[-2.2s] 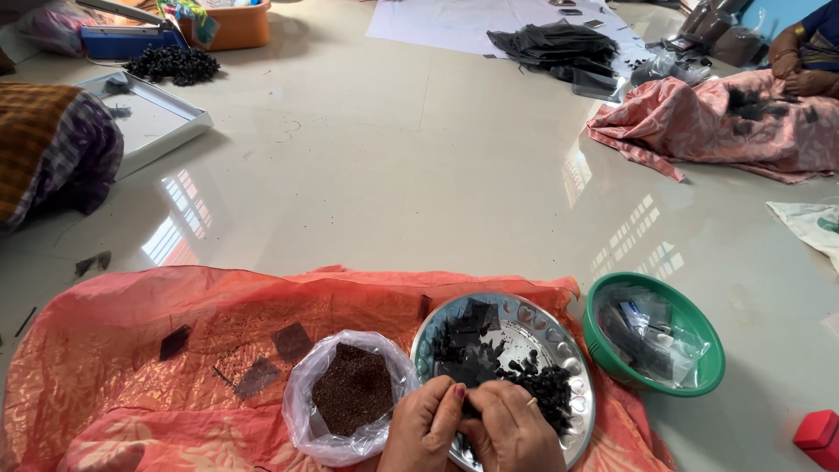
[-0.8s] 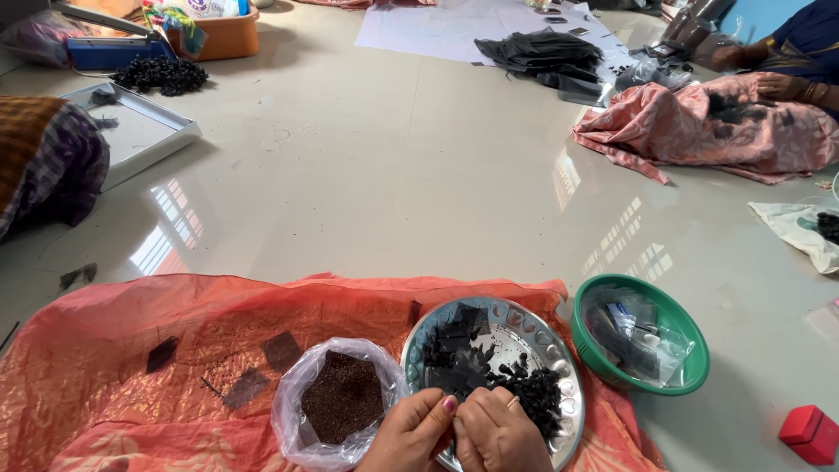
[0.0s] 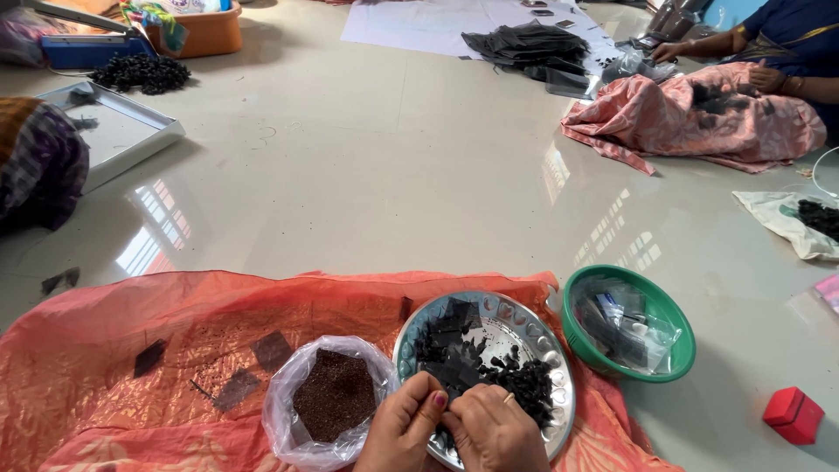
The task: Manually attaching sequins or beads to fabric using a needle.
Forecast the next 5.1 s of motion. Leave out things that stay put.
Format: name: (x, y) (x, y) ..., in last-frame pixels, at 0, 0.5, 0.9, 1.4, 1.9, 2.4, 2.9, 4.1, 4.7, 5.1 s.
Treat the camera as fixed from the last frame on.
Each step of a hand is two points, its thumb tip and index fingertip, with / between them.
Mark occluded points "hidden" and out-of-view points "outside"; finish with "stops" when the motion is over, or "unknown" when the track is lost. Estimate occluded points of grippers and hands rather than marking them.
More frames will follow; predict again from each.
small black mesh fabric piece: hidden hidden hidden hidden (322, 325) (335, 344) (387, 368) (428, 388) (449, 382) (444, 382)
left hand: (443, 395)/(440, 408) (435, 394)/(425, 372) (347, 352)/(353, 350) (347, 348)/(357, 348) (308, 333)/(317, 325) (317, 340)/(330, 332) (381, 361)/(396, 360) (418, 379)/(425, 384) (442, 380)/(451, 387) (439, 387)/(443, 391)
right hand: (445, 416)/(457, 408) (494, 391)/(487, 397) (484, 359)/(495, 362) (489, 321)/(490, 321) (355, 353)/(355, 356) (362, 371)/(372, 369) (392, 373)/(390, 362) (439, 393)/(440, 387) (458, 375)/(462, 376) (454, 376)/(453, 374)

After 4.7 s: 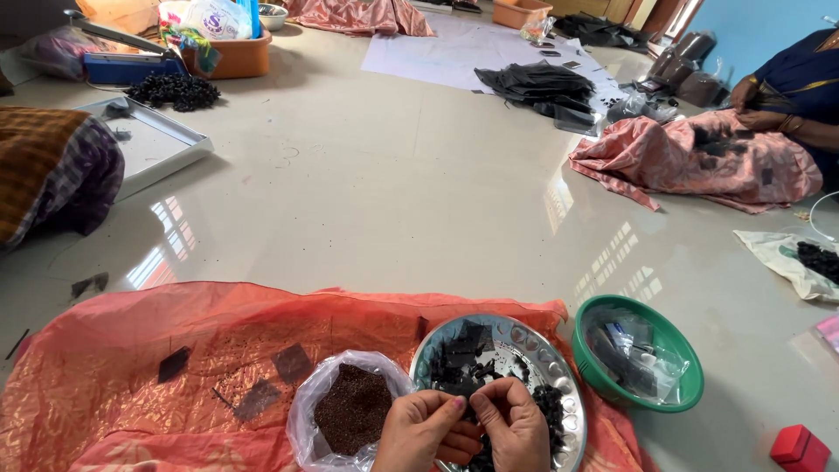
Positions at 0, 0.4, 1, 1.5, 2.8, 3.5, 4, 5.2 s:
small black mesh fabric piece: (467, 404) (462, 404) (461, 421) (467, 443) (468, 429) (476, 428) (482, 436) hidden
left hand: (460, 402)/(469, 409) (457, 409)/(460, 413) (460, 425)/(464, 427) (462, 439)/(464, 453) (470, 427)/(469, 433) (476, 421)/(471, 447) (479, 433)/(466, 446) (459, 410)/(471, 420)
right hand: (474, 398)/(478, 398) (472, 398)/(471, 396) (471, 424)/(470, 416) (462, 448)/(464, 442) (477, 429)/(485, 425) (478, 440)/(485, 437) (487, 438)/(482, 447) (499, 433)/(495, 443)

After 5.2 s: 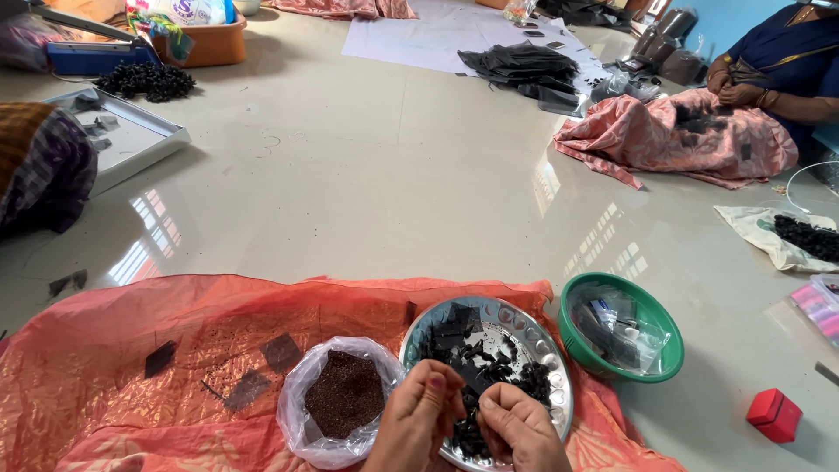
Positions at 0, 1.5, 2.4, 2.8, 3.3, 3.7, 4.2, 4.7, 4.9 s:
small black mesh fabric piece: hidden hidden (357, 356) (369, 360) (414, 372) (419, 381) (427, 385) (434, 379) (434, 380)
left hand: (448, 383)/(460, 392) (390, 348)/(400, 357) (341, 340)/(350, 336) (353, 344)/(366, 341) (411, 365)/(425, 365) (415, 370)/(428, 369) (414, 372)/(425, 369) (428, 371)/(439, 369) (427, 372)/(439, 372)
right hand: (488, 404)/(484, 414) (471, 329)/(478, 324) (368, 385)/(369, 373) (389, 379)/(389, 377) (418, 373)/(421, 370) (425, 371)/(431, 366) (441, 411)/(441, 385) (445, 389)/(451, 383) (442, 392)/(445, 385)

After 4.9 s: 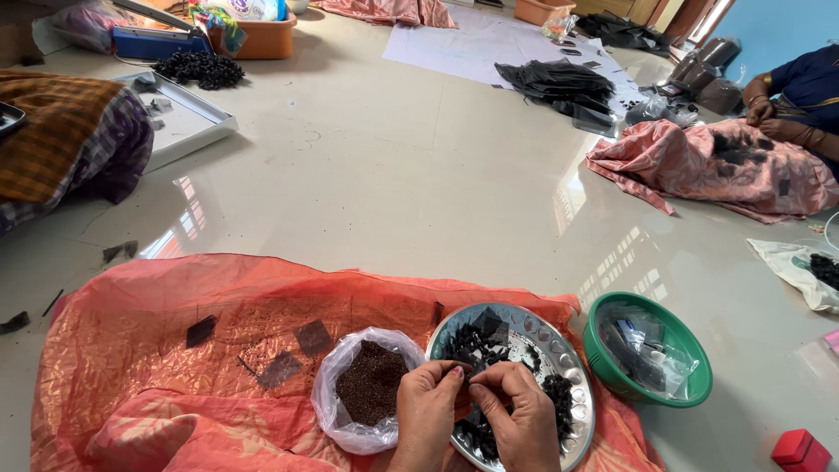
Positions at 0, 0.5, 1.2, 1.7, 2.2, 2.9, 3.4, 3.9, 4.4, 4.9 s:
small black mesh fabric piece: (465, 376) (464, 377) (477, 368) (481, 374) (484, 392) (495, 431) (491, 406) (496, 407) (502, 401) (510, 418)
left hand: (459, 368)/(470, 369) (457, 366)/(468, 369) (468, 362)/(479, 366) (476, 376)/(481, 373) (475, 388)/(480, 393) (491, 435)/(484, 437) (487, 394)/(491, 415) (495, 397)/(495, 411) (496, 394)/(497, 405) (508, 410)/(506, 423)
right hand: (474, 389)/(478, 382) (470, 391)/(475, 376) (488, 368)/(488, 371) (489, 377)/(486, 365) (484, 394)/(486, 385) (495, 439)/(487, 428) (496, 414)/(497, 409) (505, 404)/(492, 391) (519, 384)/(508, 383) (508, 430)/(520, 411)

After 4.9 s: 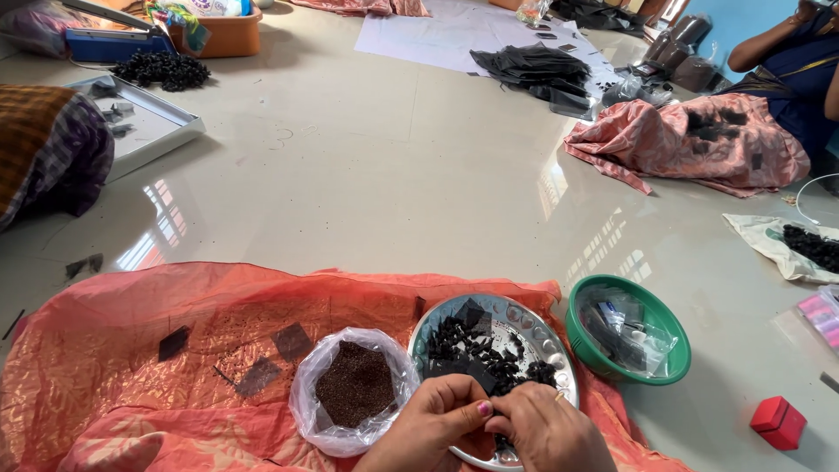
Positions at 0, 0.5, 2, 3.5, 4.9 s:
left hand: (489, 401)/(488, 415) (495, 399)/(484, 409) (498, 405)/(488, 409) (372, 337)/(387, 341) (404, 336)/(412, 334)
right hand: (490, 422)/(501, 401) (513, 396)/(509, 394) (511, 410)/(501, 422) (528, 355)/(533, 359) (444, 363)/(447, 344)

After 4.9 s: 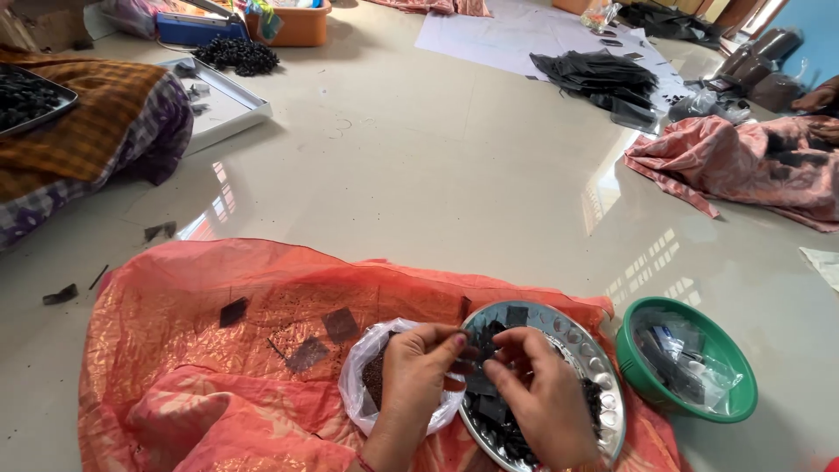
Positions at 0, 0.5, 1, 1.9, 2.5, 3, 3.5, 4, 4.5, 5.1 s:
small black mesh fabric piece: (477, 349) (435, 336) (417, 326) (426, 336) (489, 384) (496, 395) (507, 399) (504, 402) (504, 396) (521, 396)
left hand: (459, 335)/(466, 335) (421, 315)/(428, 314) (398, 307)/(407, 303) (407, 320)/(418, 316) (483, 369)/(489, 369) (487, 376)/(493, 376) (494, 383)/(501, 389) (494, 385)/(498, 394) (493, 376)/(497, 394) (517, 394)/(521, 394)

